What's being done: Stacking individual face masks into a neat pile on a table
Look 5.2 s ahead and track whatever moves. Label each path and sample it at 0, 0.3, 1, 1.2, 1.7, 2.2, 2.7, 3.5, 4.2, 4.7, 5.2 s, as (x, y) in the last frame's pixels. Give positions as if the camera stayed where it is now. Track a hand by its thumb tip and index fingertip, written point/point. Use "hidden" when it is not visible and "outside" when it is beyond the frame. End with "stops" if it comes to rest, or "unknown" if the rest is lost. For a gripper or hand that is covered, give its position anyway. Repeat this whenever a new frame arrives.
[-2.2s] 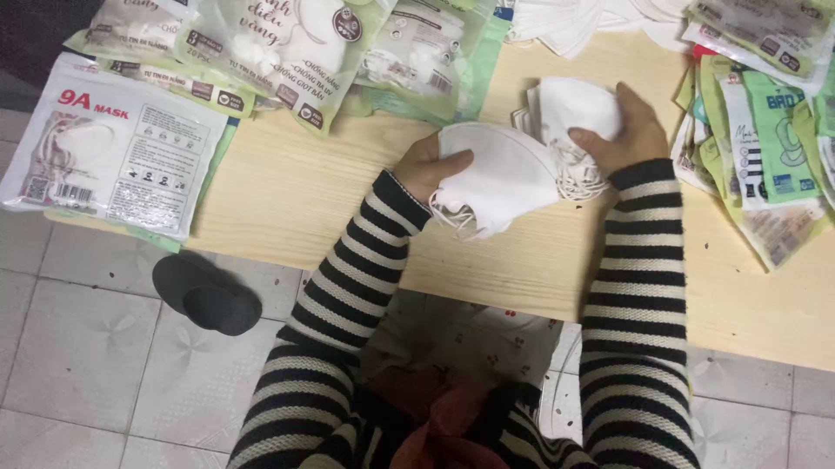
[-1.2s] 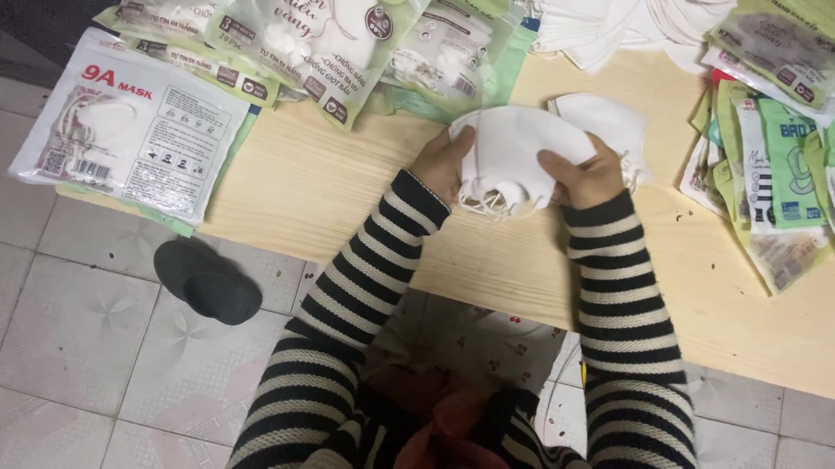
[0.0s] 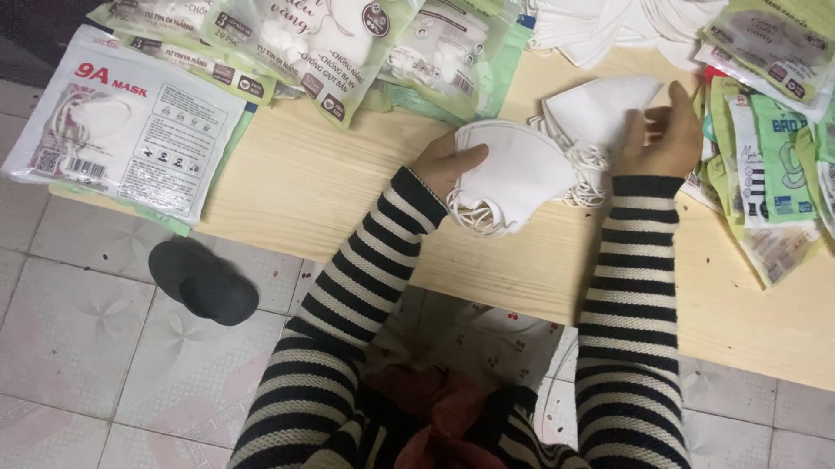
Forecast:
stack of white face masks: (510, 172) (508, 172) (506, 173) (503, 172) (492, 174) (487, 167) (497, 169) (486, 173) (499, 171) (495, 171) (489, 176)
white face mask: (600, 111) (591, 120) (583, 116) (600, 104) (513, 151) hidden hidden hidden hidden hidden hidden
white face mask: hidden hidden hidden hidden (589, 121) (589, 121) (593, 123) (496, 157) hidden hidden hidden
white face mask: hidden hidden hidden hidden hidden hidden hidden (588, 127) (596, 119) (584, 129) (498, 158)
left hand: (486, 149)/(500, 130) (486, 148)/(498, 132) (485, 149)/(498, 133) (482, 147)/(493, 131) (476, 133)/(482, 122) (482, 141)/(482, 126) (481, 141)/(486, 128) (469, 118)/(481, 117) (476, 140)/(479, 121) (474, 141)/(478, 123) (473, 128)/(475, 112)
right hand: (635, 115)/(675, 84) (595, 114)/(641, 102) (604, 125)/(608, 120) (640, 115)/(631, 118) (545, 153)/(546, 163) (503, 157)/(515, 159) (587, 147)/(591, 136) (498, 175)/(502, 166) (588, 148)/(593, 140) (598, 144)/(597, 146) (496, 190)/(502, 190)

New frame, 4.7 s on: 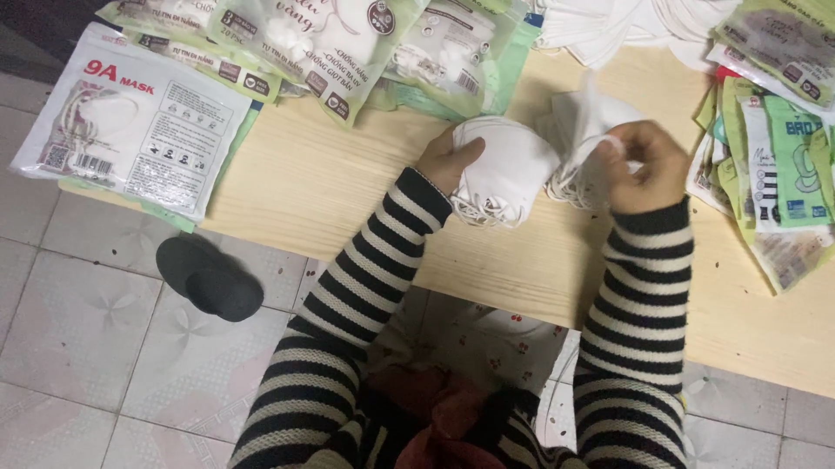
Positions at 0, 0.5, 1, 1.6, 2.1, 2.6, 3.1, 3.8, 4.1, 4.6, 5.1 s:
white face mask: (594, 128) (506, 156) hidden hidden hidden hidden hidden hidden hidden hidden hidden
white face mask: hidden (599, 125) (598, 118) (600, 119) (503, 160) hidden hidden hidden hidden hidden hidden
white face mask: hidden hidden hidden hidden (598, 125) (600, 118) (600, 120) (564, 136) (512, 154) hidden hidden
left hand: (482, 139)/(487, 121) (481, 126)/(484, 109) (495, 160)/(495, 100) (500, 152)/(501, 148) (493, 146)/(483, 166) (501, 150)/(493, 147) (484, 136)/(486, 140) (475, 131)/(481, 121) (471, 126)/(484, 122) (481, 131)/(490, 123) (484, 141)/(486, 124)
right hand: (608, 143)/(608, 145) (503, 189)/(509, 189) (595, 145)/(611, 127) (617, 142)/(618, 140) (516, 173)/(515, 160) (597, 145)/(600, 133) (594, 142)/(602, 130) (568, 150)/(577, 140) (518, 170)/(522, 159) (543, 150)/(539, 139) (603, 145)/(609, 134)

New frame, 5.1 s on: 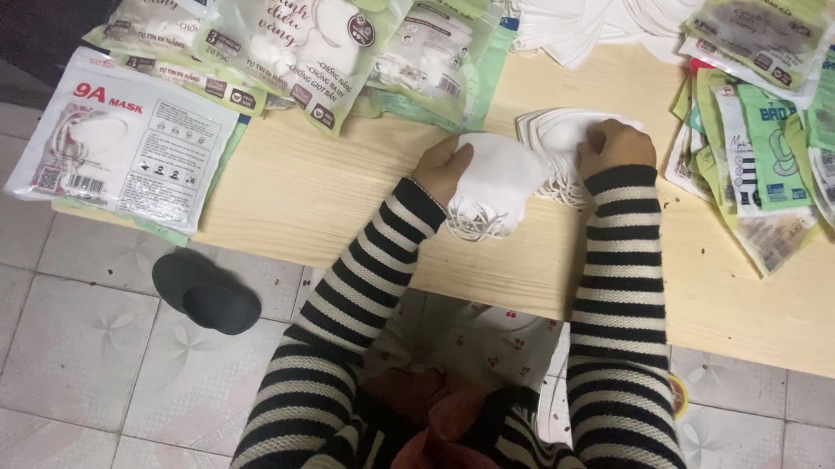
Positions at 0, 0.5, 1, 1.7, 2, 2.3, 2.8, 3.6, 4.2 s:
white face mask: (581, 138) (596, 134) (489, 169) hidden hidden hidden hidden hidden hidden
white face mask: hidden hidden (586, 137) (586, 137) (586, 137) (586, 137) (578, 137) (497, 155) hidden
left hand: (469, 144)/(470, 128) (466, 143)/(480, 144) (459, 134)/(470, 126) (472, 142)/(482, 121) (475, 152)/(473, 124) (472, 152)/(447, 92) (477, 155)/(488, 143) (470, 138)/(474, 127) (483, 146)/(478, 147)
right hand: (587, 142)/(591, 130) (614, 127)/(615, 125) (501, 168)/(507, 162) (499, 148)/(519, 115) (488, 151)/(504, 122) (576, 149)/(593, 128) (587, 147)/(588, 141) (507, 154)/(505, 143) (586, 150)/(585, 140)

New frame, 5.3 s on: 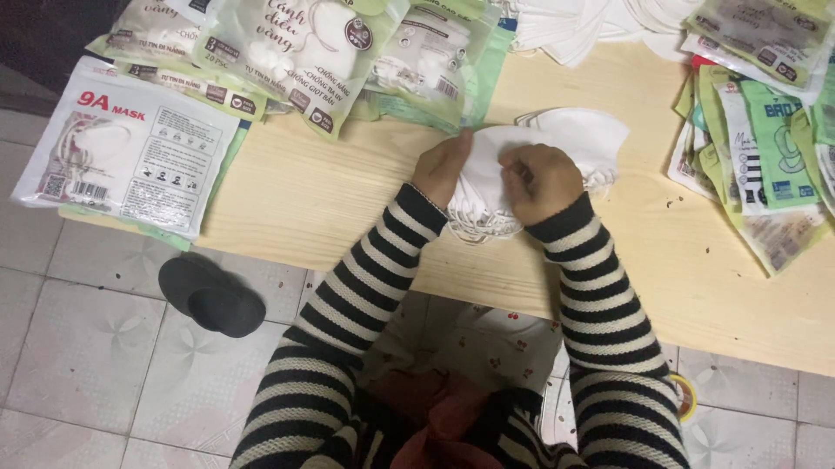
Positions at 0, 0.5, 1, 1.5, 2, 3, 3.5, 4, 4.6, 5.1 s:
stack of white face masks: (484, 185) (505, 175) (498, 175) (487, 184) (485, 180) (498, 178) (488, 184) (489, 180) stops
white face mask: (583, 135) (583, 135) (582, 131) (513, 155) (490, 163) hidden hidden hidden hidden hidden
white face mask: hidden hidden hidden (582, 136) (582, 136) (617, 129) (493, 164) hidden hidden hidden
left hand: (470, 131)/(482, 140) (478, 150)/(480, 134) (469, 141)/(469, 129) (460, 140)/(473, 135) (476, 139)/(478, 125) (469, 140)/(470, 132) (451, 133)/(466, 128) (476, 141)/(477, 134) (478, 147)/(467, 130) (479, 150)/(486, 139)
right hand: (507, 167)/(501, 162) (572, 151)/(587, 131) (588, 143)/(588, 136) (522, 158)/(518, 149) (503, 167)/(499, 158) (623, 138)/(628, 127) (508, 172)/(505, 161) (515, 158)/(510, 148) (578, 154)/(587, 144) (576, 145)/(587, 131)

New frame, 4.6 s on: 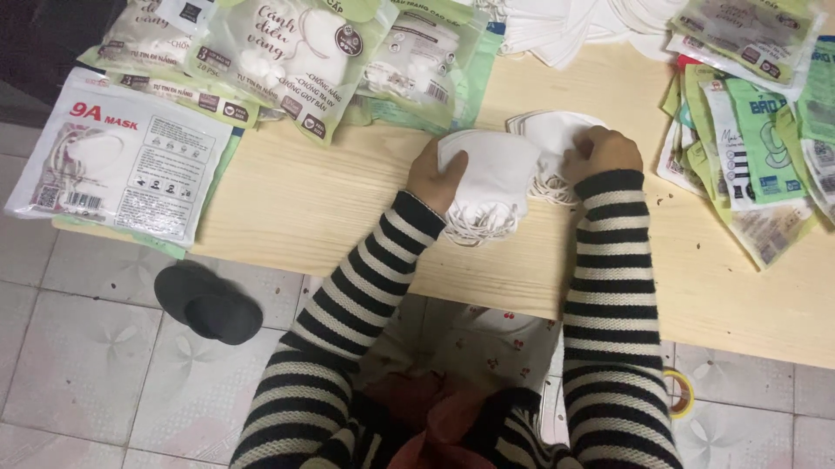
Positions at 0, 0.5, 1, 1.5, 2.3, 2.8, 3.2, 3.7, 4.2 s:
white face mask: (561, 138) (557, 134) (484, 176) hidden hidden hidden hidden hidden hidden
white face mask: hidden hidden (566, 135) (556, 136) (576, 131) (478, 169) (480, 170) hidden hidden
white face mask: hidden hidden hidden hidden hidden (567, 136) (567, 136) (558, 135) (588, 124)
left hand: (469, 149)/(458, 133) (470, 153)/(476, 141) (472, 146)/(476, 142) (468, 151)/(465, 150) (453, 144)/(459, 131) (432, 134)/(460, 130) (456, 146)/(462, 134) (444, 147)/(453, 129) (453, 143)/(458, 136)
right hand: (568, 154)/(577, 145) (564, 145)/(575, 132) (498, 176)/(500, 169) (554, 156)/(572, 133) (572, 140)/(582, 129) (496, 173)/(497, 167) (497, 170)/(492, 164) (558, 150)/(570, 134) (606, 128)/(605, 121)

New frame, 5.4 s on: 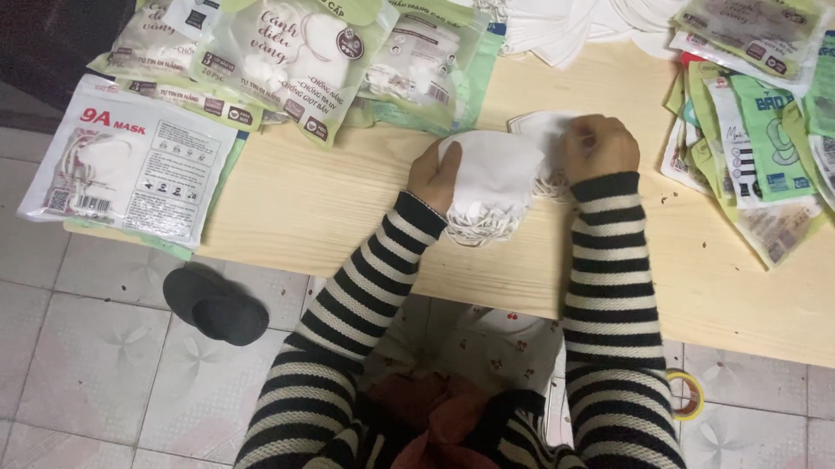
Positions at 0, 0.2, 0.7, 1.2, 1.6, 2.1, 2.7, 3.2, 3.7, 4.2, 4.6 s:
white face mask: (548, 133) (556, 133) (592, 124) (485, 166) hidden hidden hidden hidden hidden hidden hidden
white face mask: hidden hidden hidden (560, 130) (560, 130) (554, 135) (571, 139) (496, 163) hidden hidden hidden
white face mask: hidden hidden hidden hidden hidden hidden hidden (545, 128) (567, 134) (571, 132) (491, 163)
right hand: (574, 134)/(574, 126) (561, 152)/(572, 131) (607, 133)/(604, 125) (503, 171)/(501, 165) (517, 154)/(517, 154) (562, 151)/(568, 141) (575, 148)/(581, 133) (551, 134)/(551, 132) (565, 149)/(569, 143) (579, 144)/(582, 138) (513, 169)/(513, 169)

